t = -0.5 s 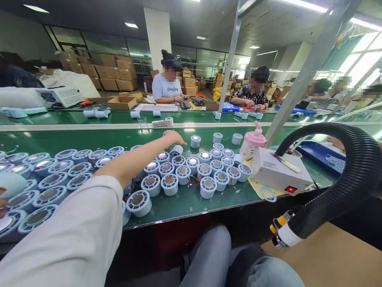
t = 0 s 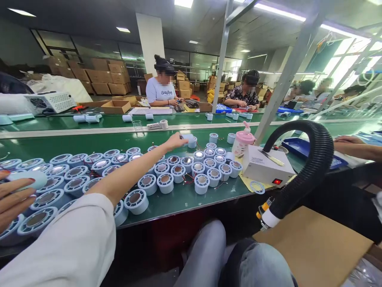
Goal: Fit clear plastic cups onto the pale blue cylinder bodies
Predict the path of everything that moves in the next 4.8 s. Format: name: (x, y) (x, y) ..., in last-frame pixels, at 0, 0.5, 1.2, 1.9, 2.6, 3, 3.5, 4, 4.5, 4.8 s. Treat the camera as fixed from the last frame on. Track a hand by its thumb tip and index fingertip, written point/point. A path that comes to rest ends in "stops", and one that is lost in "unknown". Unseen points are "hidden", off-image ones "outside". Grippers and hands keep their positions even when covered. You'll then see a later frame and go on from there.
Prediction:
pale blue cylinder body: (187, 138) (242, 254) (254, 265) (259, 265) (267, 279) (266, 280) (264, 282) (276, 248) (261, 235) (272, 274)
clear plastic cup: hidden outside (263, 278) (266, 276) outside outside outside (278, 255) (263, 241) (274, 280)
left hand: (194, 129)/(196, 135) (238, 226)/(245, 245) outside/(257, 254) outside/(260, 250) outside/(272, 262) outside/(273, 266) outside/(269, 261) (271, 249)/(268, 227) (261, 243)/(258, 221) outside/(269, 253)

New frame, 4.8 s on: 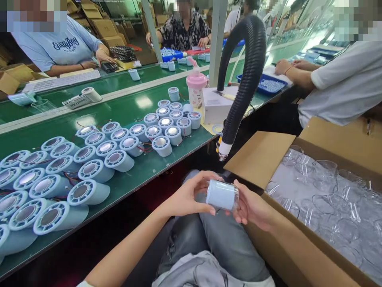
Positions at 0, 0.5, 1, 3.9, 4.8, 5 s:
pale blue cylinder body: (221, 195) (221, 211) (225, 213) (155, 102) stops
clear plastic cup: (226, 196) (228, 212) (230, 214) (155, 104) stops
pale blue cylinder body: hidden hidden hidden (188, 208) (202, 198) (205, 204)
clear plastic cup: hidden hidden hidden (215, 194) (216, 200) (215, 204)
left hand: (218, 217)/(222, 181) (221, 232)/(221, 191) (219, 240)/(225, 190) (193, 182)/(198, 196) (212, 221)/(209, 187) (211, 227)/(213, 190)
right hand: (231, 181)/(219, 198) (238, 231)/(228, 196) (237, 230)/(229, 200) (218, 208)/(202, 195) (215, 194)/(218, 208) (218, 191)/(225, 207)

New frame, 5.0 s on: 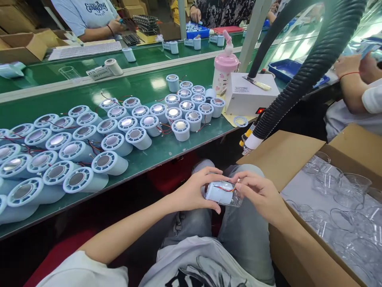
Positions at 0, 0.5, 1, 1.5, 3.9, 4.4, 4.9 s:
pale blue cylinder body: (220, 192) (225, 190) (226, 197) (226, 199) hidden (143, 81) (143, 81)
clear plastic cup: (230, 195) (234, 192) (233, 199) (232, 201) hidden (146, 85) (146, 85)
pale blue cylinder body: hidden hidden hidden hidden hidden (128, 164) (177, 192)
left hand: (225, 216)/(230, 181) (226, 203)/(230, 174) (225, 224)/(234, 180) (222, 229)/(235, 184) unknown
right hand: (236, 183)/(241, 200) (237, 208)/(234, 191) (241, 204)/(236, 188) (244, 190)/(235, 189) unknown

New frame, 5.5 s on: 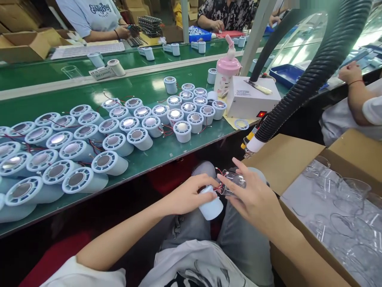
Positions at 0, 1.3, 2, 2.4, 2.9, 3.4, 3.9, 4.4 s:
pale blue cylinder body: (210, 204) (216, 196) (221, 196) (224, 202) (225, 204) (226, 205) (225, 204) (225, 201)
clear plastic cup: (232, 184) (230, 197) (229, 197) (232, 203) (232, 205) (233, 207) (232, 206) (232, 204)
left hand: (217, 196)/(221, 195) (224, 201)/(225, 186) (223, 212)/(225, 181) (223, 227)/(231, 183) (220, 232)/(234, 187) (220, 234)/(236, 190) (221, 230)/(232, 190) (224, 223)/(228, 182)
right hand: (235, 191)/(220, 179) (228, 197)/(227, 206) (234, 210)/(229, 191) (236, 218)/(232, 188) (239, 208)/(233, 192) (240, 192)/(234, 204) (236, 188)/(234, 222) (235, 217)/(231, 193)

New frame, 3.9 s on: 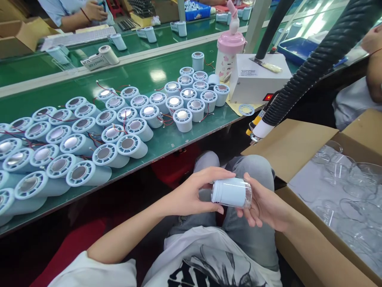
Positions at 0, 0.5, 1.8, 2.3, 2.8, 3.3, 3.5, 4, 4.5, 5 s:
pale blue cylinder body: (229, 192) (229, 189) hidden (144, 64) stops
clear plastic cup: (236, 194) (236, 192) hidden (160, 67) stops
pale blue cylinder body: (132, 147) (132, 147) (132, 147) (127, 149) (178, 168) (209, 195) (206, 191) (213, 187) (222, 189) (224, 188)
clear plastic cup: hidden hidden hidden hidden (262, 193) (231, 182) (238, 179) (234, 187) stops
left hand: (225, 217)/(236, 177) (228, 211)/(232, 170) unknown
right hand: (240, 176)/(238, 210) (239, 205)/(235, 181) unknown

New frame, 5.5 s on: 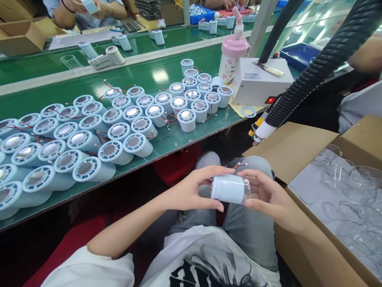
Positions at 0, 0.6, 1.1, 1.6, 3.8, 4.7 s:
pale blue cylinder body: (228, 189) (229, 191) (230, 190) (232, 192) (161, 47) (161, 47)
clear plastic cup: (236, 190) (236, 192) (237, 190) (238, 191) (162, 49) (162, 49)
pale blue cylinder body: (138, 145) (138, 145) (138, 145) (138, 145) (200, 175) (217, 186)
clear plastic cup: hidden hidden hidden hidden (279, 172) (238, 174)
left hand: (225, 215)/(236, 172) (224, 217)/(238, 175) (228, 211)/(236, 176) (229, 215)/(238, 171) (201, 153)/(210, 168) (227, 177)/(226, 182)
right hand: (244, 200)/(237, 177) (245, 180)/(235, 189) (249, 174)/(235, 204) (242, 207)/(237, 178) (282, 185)/(294, 162) (234, 179)/(224, 166)

